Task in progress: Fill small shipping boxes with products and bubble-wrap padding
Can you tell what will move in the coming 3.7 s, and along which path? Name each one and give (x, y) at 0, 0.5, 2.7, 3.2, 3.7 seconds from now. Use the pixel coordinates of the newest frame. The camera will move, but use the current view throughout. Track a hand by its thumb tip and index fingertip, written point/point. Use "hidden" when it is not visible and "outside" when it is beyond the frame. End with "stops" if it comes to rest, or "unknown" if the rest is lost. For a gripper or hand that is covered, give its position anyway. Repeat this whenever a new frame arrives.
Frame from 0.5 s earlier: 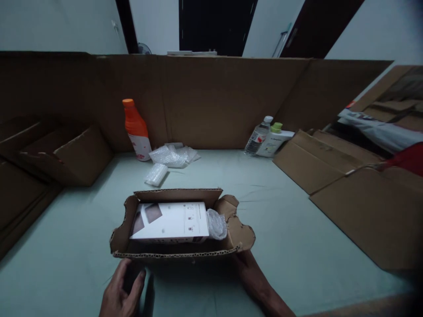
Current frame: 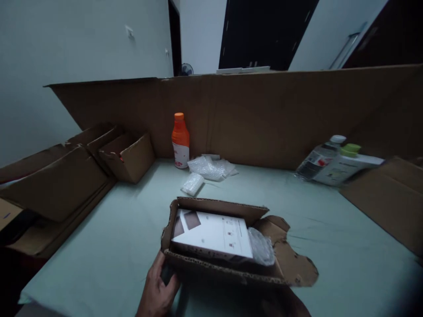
open cardboard box with torn flap, holding a white product and padding: (225, 247) (204, 229) hidden hidden (123, 189)
open cardboard box holding a white product: outside outside outside outside (284, 272)
left hand: (178, 262)/(176, 246) (161, 264)/(159, 246) unknown

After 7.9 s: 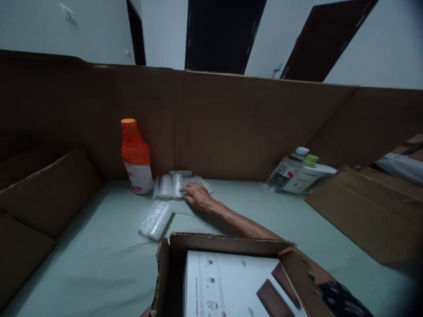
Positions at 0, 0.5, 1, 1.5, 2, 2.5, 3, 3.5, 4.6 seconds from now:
open cardboard box holding a white product: hidden hidden (229, 295) outside (217, 296) stops
long bubble-wrap strip: (178, 186) (179, 185) (242, 208) (264, 241) (302, 299) (271, 250) outside hidden hidden
right hand: (186, 197)/(179, 192) (185, 203)/(178, 194) (258, 224)/(253, 214) (299, 311)/(276, 286) outside/(305, 309) (278, 248)/(276, 254) outside unknown

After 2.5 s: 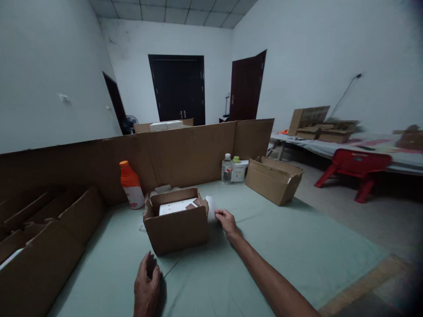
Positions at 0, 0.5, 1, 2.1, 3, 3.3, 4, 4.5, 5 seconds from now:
long bubble-wrap strip: (211, 209) (219, 260) (192, 299) outside outside outside outside outside outside
left hand: (158, 264)/(151, 252) (167, 284)/(163, 269) (182, 316)/(183, 300) outside outside outside outside outside outside/(100, 316)
right hand: (214, 207)/(216, 212) (230, 268)/(231, 267) (204, 280)/(203, 282) (201, 293)/(191, 277) (176, 287)/(171, 274) (182, 287)/(179, 274) (200, 303)/(202, 292) (197, 287)/(201, 285) (202, 293)/(203, 288)

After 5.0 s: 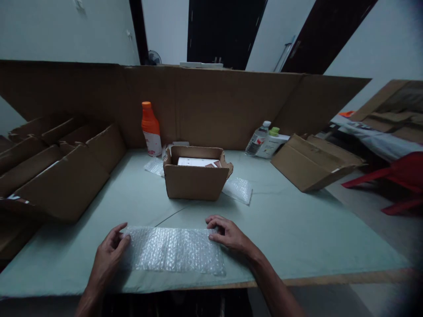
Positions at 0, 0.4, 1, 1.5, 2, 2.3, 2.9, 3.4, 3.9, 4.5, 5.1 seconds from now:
long bubble-wrap strip: (171, 250) (173, 258) (177, 246) (172, 243) (176, 234) (171, 235) (169, 239) (165, 242) (167, 243) (167, 246) (166, 247)
left hand: (131, 233)/(127, 224) (132, 234)/(129, 226) (129, 232)/(127, 229) (131, 228)/(130, 226) (125, 221)/(125, 219) (128, 226)/(128, 225) (126, 230)/(126, 227) (123, 239)/(129, 231) (125, 243)/(132, 235) (128, 249)/(135, 241) (132, 252)/(139, 244)
right hand: (209, 237)/(210, 233) (214, 246)/(221, 245) (220, 240)/(226, 245) (209, 249)/(216, 253) (220, 223)/(221, 227) (215, 244)/(213, 247) (208, 259)/(204, 265) (203, 250)/(199, 247) (207, 241)/(203, 233) (199, 245)/(196, 241) (191, 245)/(186, 240)

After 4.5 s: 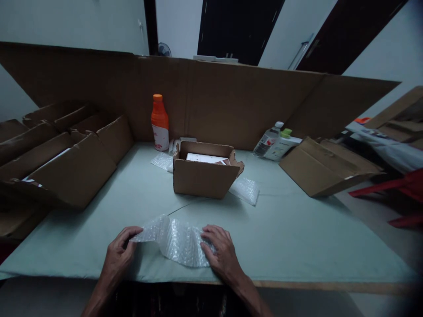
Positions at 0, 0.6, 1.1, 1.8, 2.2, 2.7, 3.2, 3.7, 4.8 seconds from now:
long bubble-wrap strip: (172, 240) (171, 240) (170, 241) (171, 249) (170, 249) (170, 253) (169, 256) stops
left hand: (134, 240)/(141, 232) (138, 243)/(145, 235) (138, 243)/(145, 236) (138, 244)/(145, 235) (137, 245)/(145, 235) (135, 248)/(145, 235) (138, 247)/(145, 236) (138, 247)/(145, 237) (136, 250)/(145, 237)
right hand: (204, 242)/(201, 238) (196, 241)/(191, 236) (197, 242)/(190, 239) (193, 243)/(188, 243) (191, 245)/(187, 246) (188, 249)/(185, 249) stops

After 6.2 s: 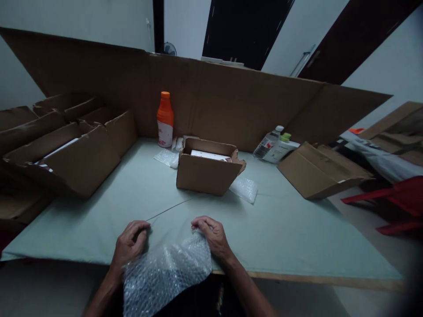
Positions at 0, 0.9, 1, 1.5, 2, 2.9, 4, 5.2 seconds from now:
open cardboard box holding a white product: (208, 167) (208, 167) (208, 167) (208, 167) (210, 171) (207, 158) stops
long bubble-wrap strip: (167, 271) (213, 235) (218, 232) (205, 226) (215, 207) (191, 237) (193, 251) (203, 216)
left hand: (145, 231)/(149, 229) (193, 242)/(195, 227) (191, 244)/(194, 239) (178, 203)/(180, 194) (189, 188)/(183, 177) (167, 240)/(176, 228) (148, 243)/(150, 244) (192, 232)/(192, 212)
right hand: (198, 220)/(192, 225) (246, 197)/(234, 199) (255, 194)/(242, 196) (244, 205)/(238, 208) (232, 184)/(229, 179) (235, 228)/(230, 220) (238, 237)/(237, 239) (217, 258)/(212, 245)

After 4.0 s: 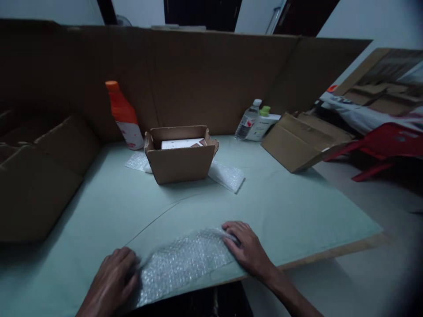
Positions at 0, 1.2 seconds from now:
long bubble-wrap strip: (182, 262) (187, 220)
left hand: (128, 270)/(132, 268) (176, 243)/(173, 221)
right hand: (226, 236)/(225, 238) (207, 267)/(198, 255)

